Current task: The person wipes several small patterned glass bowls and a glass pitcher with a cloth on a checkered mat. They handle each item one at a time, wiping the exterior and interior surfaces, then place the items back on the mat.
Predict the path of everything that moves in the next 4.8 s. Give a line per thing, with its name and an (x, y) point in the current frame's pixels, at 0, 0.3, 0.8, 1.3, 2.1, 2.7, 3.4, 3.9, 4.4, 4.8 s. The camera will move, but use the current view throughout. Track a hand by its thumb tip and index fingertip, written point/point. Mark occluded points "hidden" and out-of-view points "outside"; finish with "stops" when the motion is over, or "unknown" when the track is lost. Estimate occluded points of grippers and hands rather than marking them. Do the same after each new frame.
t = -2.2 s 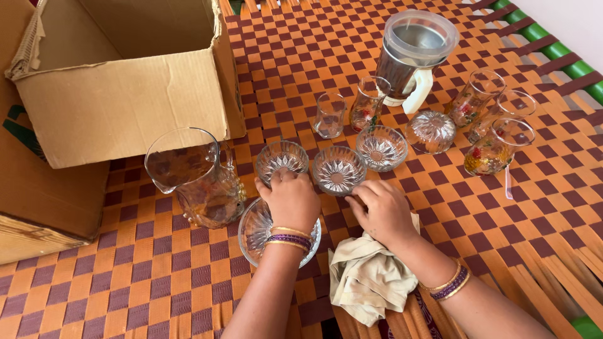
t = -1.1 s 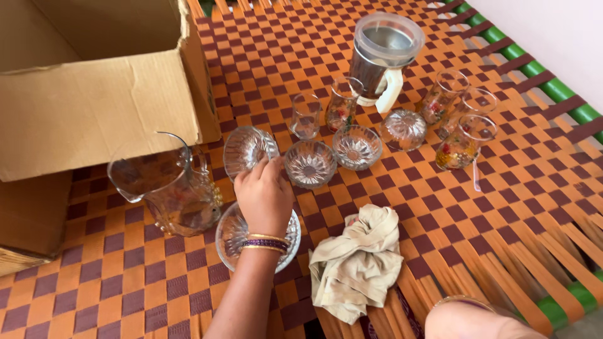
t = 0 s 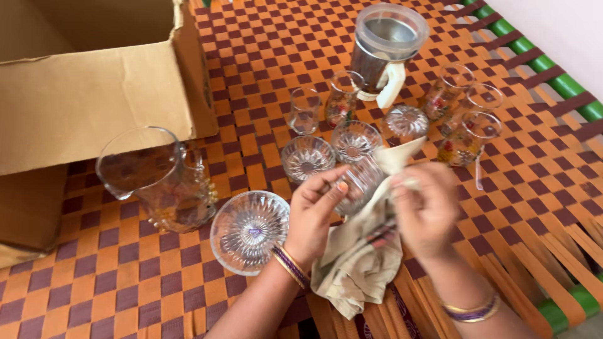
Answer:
small cut-glass bowl: (356, 185) (342, 200) (343, 203) (336, 203) (345, 193) (341, 199) (349, 187) (377, 183) (357, 186) (309, 182)
beige cloth: (363, 250) (354, 268) (353, 265) (350, 264) (359, 259) (356, 263) (364, 257) (356, 257) (362, 257) (348, 265)
left hand: (341, 188)/(348, 171) (330, 188)/(342, 181) (334, 188)/(340, 177) (327, 187)/(335, 177) (333, 194)/(336, 177) (331, 190)/(333, 179) (340, 192)/(336, 176) (353, 198)/(355, 190) (347, 191)/(352, 192) (286, 170)/(323, 162)
right hand: (399, 182)/(404, 172) (356, 205)/(350, 177) (348, 223)/(345, 186) (337, 236)/(339, 196) (362, 218)/(363, 162) (353, 243)/(358, 181) (404, 189)/(379, 153) (427, 169)/(369, 167) (404, 195)/(369, 156) (323, 258)/(323, 212)

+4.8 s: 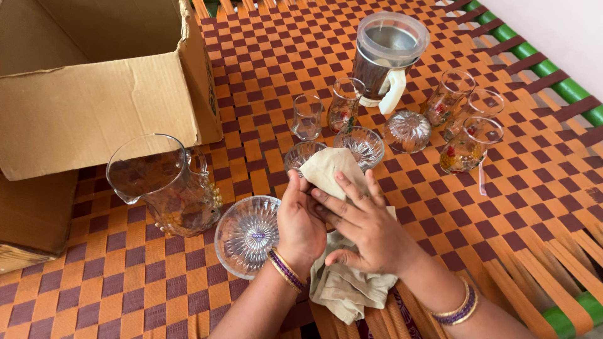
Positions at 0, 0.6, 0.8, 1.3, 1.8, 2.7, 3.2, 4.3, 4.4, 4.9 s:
small cut-glass bowl: (311, 186) (317, 184) (322, 176) (349, 199) (331, 178) (338, 181) (342, 191) (341, 182) stops
beige cloth: (351, 268) (349, 268) (352, 268) (361, 270) (359, 269) (359, 262) stops
left hand: (289, 174)/(325, 167) (304, 174)/(311, 163) (297, 173)/(310, 164) (326, 187)/(343, 180) (313, 177)/(332, 168) (320, 183)/(334, 175) (326, 185)/(343, 182) (324, 184)/(336, 176) stops
right hand: (325, 261)/(325, 216) (341, 232)/(337, 221) (332, 230)/(321, 215) (381, 196)/(367, 160) (340, 243)/(353, 180) (350, 237)/(369, 165) (353, 236)/(371, 164) (365, 227)/(376, 169) (368, 225)/(378, 169) (368, 217)/(377, 171)

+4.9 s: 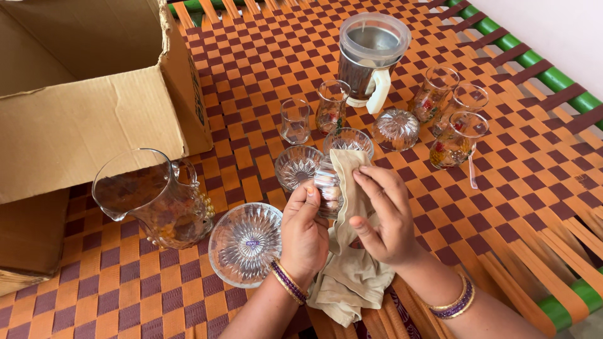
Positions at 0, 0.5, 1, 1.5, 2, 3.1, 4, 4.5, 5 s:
small cut-glass bowl: (329, 188) (326, 171) (325, 177) (335, 180) (328, 176) (330, 176) (355, 195) (348, 203) (320, 218)
beige cloth: (349, 266) (349, 268) (353, 273) (359, 276) (354, 278) (346, 265) (355, 263) (354, 264) (349, 268)
left hand: (311, 188)/(325, 181) (326, 198)/(328, 184) (345, 205)/(341, 193) (362, 214)/(354, 200) (346, 204)/(341, 192) (296, 185)/(307, 176) (330, 193)/(348, 186) (314, 186)/(334, 187) (289, 179)/(301, 185)
right hand: (352, 219)/(360, 173) (364, 207)/(352, 178) (383, 196)/(355, 179) (399, 181)/(362, 179) (390, 194)/(359, 184) (340, 212)/(346, 205) (397, 170)/(364, 158) (392, 170)/(370, 177) (355, 259)/(338, 222)

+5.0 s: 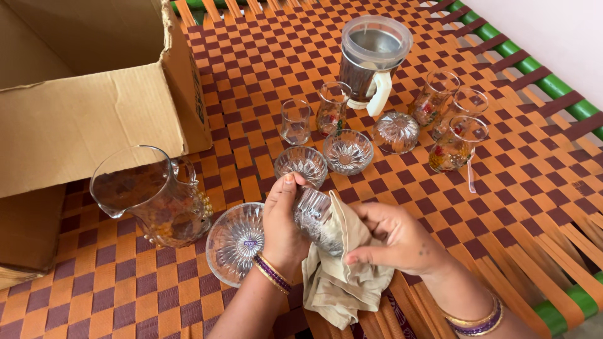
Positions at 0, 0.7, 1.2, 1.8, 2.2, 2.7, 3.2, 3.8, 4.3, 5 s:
small cut-glass bowl: (318, 218) (324, 187) (324, 185) (324, 196) (326, 197) (337, 203) (332, 201) (333, 199) (325, 195) (315, 180)
beige cloth: (347, 268) (341, 270) (346, 269) (342, 271) (341, 272) (340, 276) (336, 267) (333, 271) (339, 276) (346, 276)
left hand: (288, 178)/(301, 184) (296, 189)/(317, 161) (344, 209)/(307, 160) (309, 185)/(317, 163) (300, 181)/(323, 176) (309, 190)/(337, 184) (299, 186)/(337, 198) (295, 184)/(337, 193) (294, 196)/(315, 170) (269, 184)/(305, 157)
right hand: (352, 259)/(336, 222) (334, 237)/(319, 221) (341, 224)/(334, 214) (338, 228)/(324, 191) (323, 248)/(327, 234) (315, 261)/(323, 200) (311, 279)/(314, 220) (317, 300)/(311, 231) (325, 251)/(321, 215) (332, 242)/(338, 195)

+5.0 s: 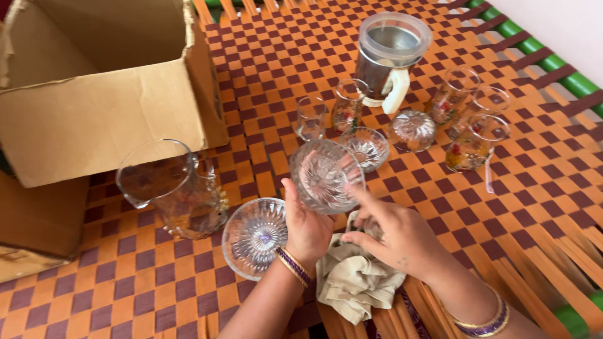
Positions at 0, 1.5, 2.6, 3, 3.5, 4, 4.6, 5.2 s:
small cut-glass bowl: (327, 176) (415, 164) stops
beige cloth: (358, 273) (355, 273) (354, 267) (354, 264) (351, 240) (367, 244) (370, 232) (341, 247)
cut-glass saucer: (264, 237) (264, 237) (256, 230) (268, 211) (319, 202) (358, 185) (351, 178) (348, 167)
left hand: (282, 180)/(318, 153) (317, 209)/(290, 198) (306, 221)/(299, 207) (294, 216)/(293, 213) (303, 202)/(308, 186) (326, 182)/(339, 170) (310, 176)/(322, 162) (295, 173)/(310, 158)
right hand: (344, 239)/(350, 191) (354, 246)/(357, 211) (363, 227)/(353, 214) (355, 228)/(351, 213) (371, 189)/(373, 176) (345, 228)/(331, 215) (381, 185)/(393, 149) (335, 221)/(327, 193)

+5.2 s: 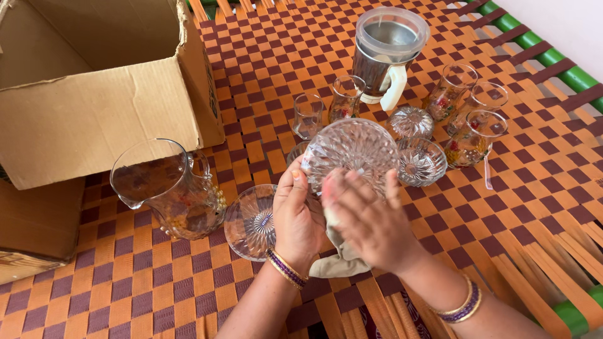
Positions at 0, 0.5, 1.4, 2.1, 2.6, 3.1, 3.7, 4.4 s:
beige cloth: (343, 245) (377, 226) (405, 218) (366, 227) (368, 237) (357, 244) (358, 241) (347, 246)
cut-glass saucer: (351, 164) (351, 177) (333, 196) (338, 192) (337, 209) (314, 185) (332, 205) (355, 198)
left hand: (296, 170)/(312, 155) (300, 169)/(313, 154) (282, 177)/(335, 150) (288, 182)/(340, 194) (319, 205)/(350, 159) (273, 192)/(303, 141) (315, 198)/(344, 163) (306, 186)/(357, 185)
right hand: (336, 219)/(329, 191) (388, 185)/(401, 155) (446, 187)/(476, 160) (339, 252)/(318, 241) (353, 205)/(350, 190) (323, 252)/(319, 232) (341, 243)/(345, 172) (340, 280)/(325, 199)

